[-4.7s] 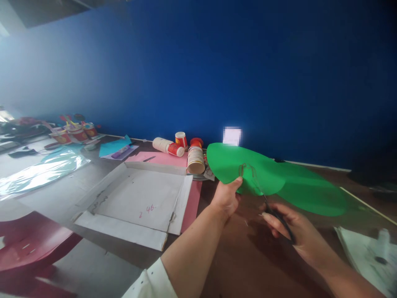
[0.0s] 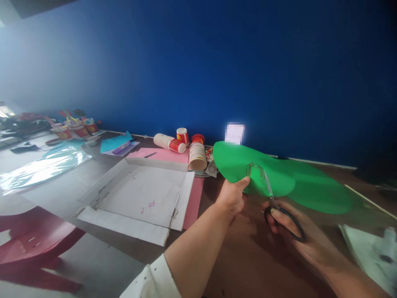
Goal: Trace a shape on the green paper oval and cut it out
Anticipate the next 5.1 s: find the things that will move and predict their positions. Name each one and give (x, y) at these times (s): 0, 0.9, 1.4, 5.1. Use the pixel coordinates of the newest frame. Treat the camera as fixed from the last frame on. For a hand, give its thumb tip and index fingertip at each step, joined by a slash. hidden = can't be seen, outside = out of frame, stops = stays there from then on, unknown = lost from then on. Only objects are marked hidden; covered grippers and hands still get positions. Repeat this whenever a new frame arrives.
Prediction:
green paper oval with traced outline: (253, 168) (251, 169) (241, 186) hidden
black-handled scissors: (276, 208) (276, 206) (280, 228) hidden
left hand: (254, 176)/(246, 168) (254, 176)/(247, 170) (253, 195)/(245, 189) unknown
right hand: (269, 208)/(261, 205) (267, 207)/(266, 211) (270, 226)/(272, 240) unknown

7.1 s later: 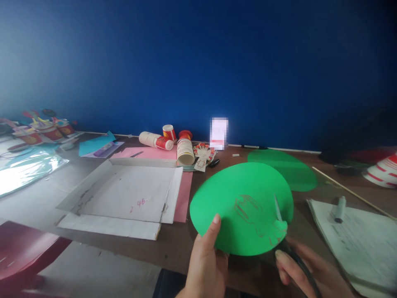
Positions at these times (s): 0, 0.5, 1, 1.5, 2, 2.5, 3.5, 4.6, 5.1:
green paper oval with traced outline: (242, 209) (237, 159) (228, 156) (231, 157) (233, 157) (232, 157) (233, 158) (234, 157) (232, 155)
black-handled scissors: (285, 220) (273, 189) (250, 178) (252, 181) (257, 179) (257, 178) (258, 177) (253, 181) (255, 180)
left hand: (218, 215)/(217, 210) (219, 160)/(214, 154) (225, 159)/(221, 156) (227, 163)/(227, 162) (236, 169)/(235, 167) (237, 169)/(236, 167) (237, 169)/(235, 167) (223, 160)/(219, 157) (226, 161)/(221, 158)

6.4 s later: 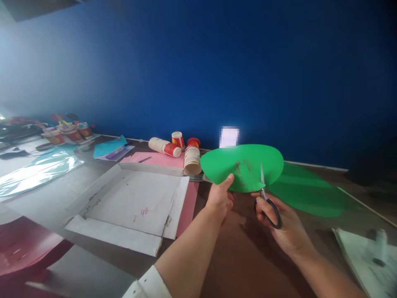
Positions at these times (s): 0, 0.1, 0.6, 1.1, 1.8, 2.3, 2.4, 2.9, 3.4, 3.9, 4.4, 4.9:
black-handled scissors: (266, 199) (265, 199) (262, 200) (260, 200) (258, 201) stops
right hand: (256, 198)/(253, 198) (256, 198)/(252, 197) (253, 198)/(248, 198) (254, 201)/(247, 199) (250, 203)/(244, 203) (250, 205)/(244, 204) (250, 205)/(245, 205) (249, 208)/(245, 207) stops

